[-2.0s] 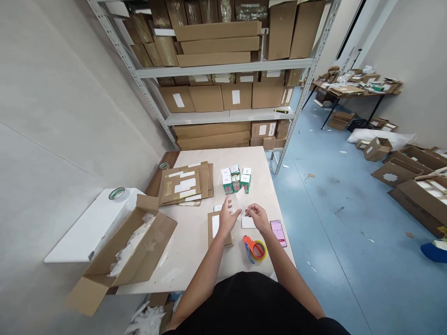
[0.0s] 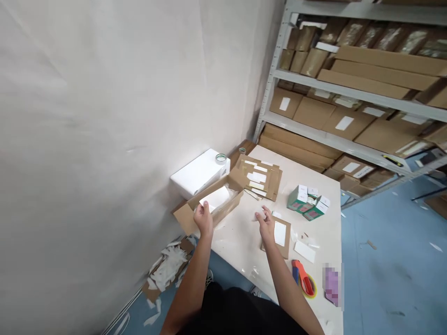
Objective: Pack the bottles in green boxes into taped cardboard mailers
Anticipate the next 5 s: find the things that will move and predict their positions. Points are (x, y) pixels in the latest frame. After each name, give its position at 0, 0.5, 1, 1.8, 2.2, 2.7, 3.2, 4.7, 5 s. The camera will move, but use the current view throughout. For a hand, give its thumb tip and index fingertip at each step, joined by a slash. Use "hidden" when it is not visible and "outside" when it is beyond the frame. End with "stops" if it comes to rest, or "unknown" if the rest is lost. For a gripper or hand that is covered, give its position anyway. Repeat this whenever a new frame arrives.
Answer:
white shipping label: (215, 198) (144, 222) (97, 274) (179, 211) (260, 202) (282, 222) (278, 229) hidden hidden
label backing paper: (264, 214) (175, 227) hidden hidden hidden hidden hidden hidden hidden
small taped cardboard mailer: (278, 236) (278, 236) (278, 236) (278, 236) (278, 236) (278, 236) (278, 236) (260, 225) (259, 225)
left hand: (207, 201)/(209, 206) (134, 227)/(141, 228) (88, 280)/(97, 280) (182, 221)/(177, 216) (258, 223)/(249, 205) (277, 227)/(274, 227) (272, 234)/(271, 234) (258, 236)/(254, 223) (256, 240)/(254, 222)
right hand: (257, 213)/(257, 216) (173, 225)/(179, 223) (143, 250)/(148, 241) (187, 214)/(185, 221) (262, 212)/(259, 214) (285, 230)/(284, 230) (281, 238)/(283, 235) (267, 241)/(277, 236) (261, 241)/(271, 231)

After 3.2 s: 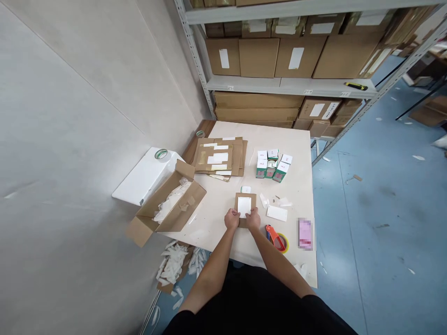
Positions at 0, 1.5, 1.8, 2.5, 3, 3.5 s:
small taped cardboard mailer: (245, 208) (224, 210) (223, 210) (213, 198) (186, 215) outside
left hand: (238, 214)/(237, 214) (222, 222)/(220, 209) (219, 227)/(217, 209) (215, 220)/(204, 203) (194, 240)/(176, 224) outside
right hand: (248, 214)/(250, 210) (234, 223)/(245, 213) (227, 225)/(237, 211) (222, 214)/(225, 199) (202, 230)/(202, 211) outside/(106, 320)

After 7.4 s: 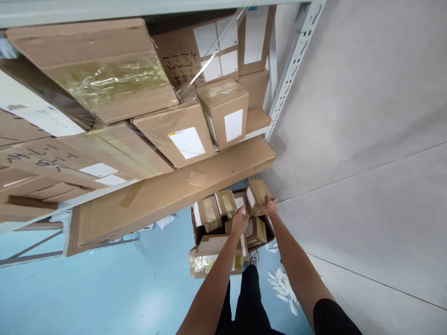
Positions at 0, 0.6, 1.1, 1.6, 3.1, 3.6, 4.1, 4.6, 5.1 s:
left hand: (247, 215)/(246, 205) (250, 213)/(248, 203) (248, 213)/(249, 201) (277, 251)/(282, 238) unknown
right hand: (259, 206)/(267, 197) (254, 202)/(264, 191) (260, 210)/(270, 197) (297, 272)/(310, 258) unknown

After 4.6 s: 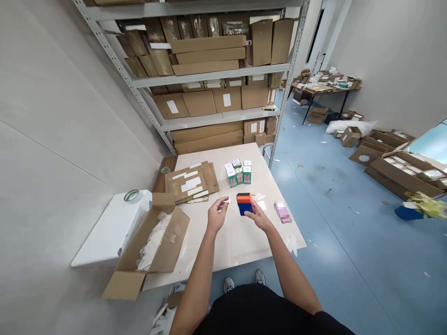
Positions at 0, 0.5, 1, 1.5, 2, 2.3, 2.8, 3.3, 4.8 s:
orange and blue tape dispenser: (244, 204) (239, 209) (219, 214) (182, 204) (127, 230) (113, 243) (108, 241) stops
left hand: (227, 202)/(229, 198) (234, 194)/(235, 198) (194, 193)/(200, 193) (133, 219)/(117, 208) (38, 285)/(25, 278) (5, 318)/(0, 309) (85, 253)/(83, 245) (179, 208)/(181, 200) (247, 179)/(249, 173)
right hand: (245, 212)/(243, 200) (244, 217)/(239, 210) (218, 222)/(217, 216) (175, 214)/(177, 207) (120, 242)/(122, 238) (107, 254)/(109, 250) (120, 238)/(115, 231) (196, 211)/(196, 205) (254, 177)/(255, 172)

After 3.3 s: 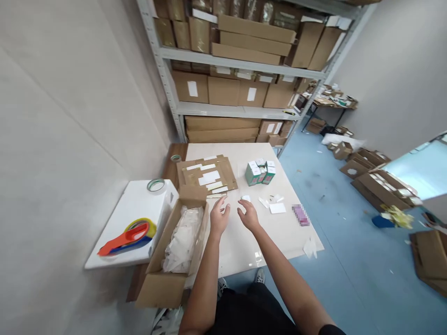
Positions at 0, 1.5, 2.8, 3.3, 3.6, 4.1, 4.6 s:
green and white product box: (268, 175) (268, 175) (244, 215) (245, 215) (242, 216) (249, 219) (248, 223)
left hand: (227, 205)/(227, 196) (272, 179)/(273, 174) (242, 217)/(237, 209) (239, 217)/(238, 211) (239, 219)/(237, 210) (253, 225)/(246, 213) (250, 227)/(251, 213)
right hand: (239, 209)/(237, 202) (278, 179)/(277, 173) unknown

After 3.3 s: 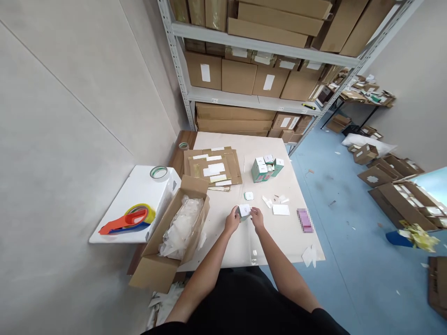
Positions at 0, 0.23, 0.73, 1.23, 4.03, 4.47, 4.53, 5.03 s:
green and white product box: (244, 212) (241, 214) (247, 217) (247, 221) stops
left hand: (238, 215)/(237, 207) (237, 216)/(236, 207) (250, 225)/(245, 211) (248, 226)/(250, 213) (242, 216)/(244, 214) (249, 231)/(243, 212) stops
right hand: (250, 213)/(251, 208) (247, 215)/(250, 208) (253, 217)/(252, 214) (252, 227)/(251, 218) (248, 223)/(249, 222) (254, 218)/(253, 218) (254, 219)/(253, 216) (245, 225)/(248, 219)

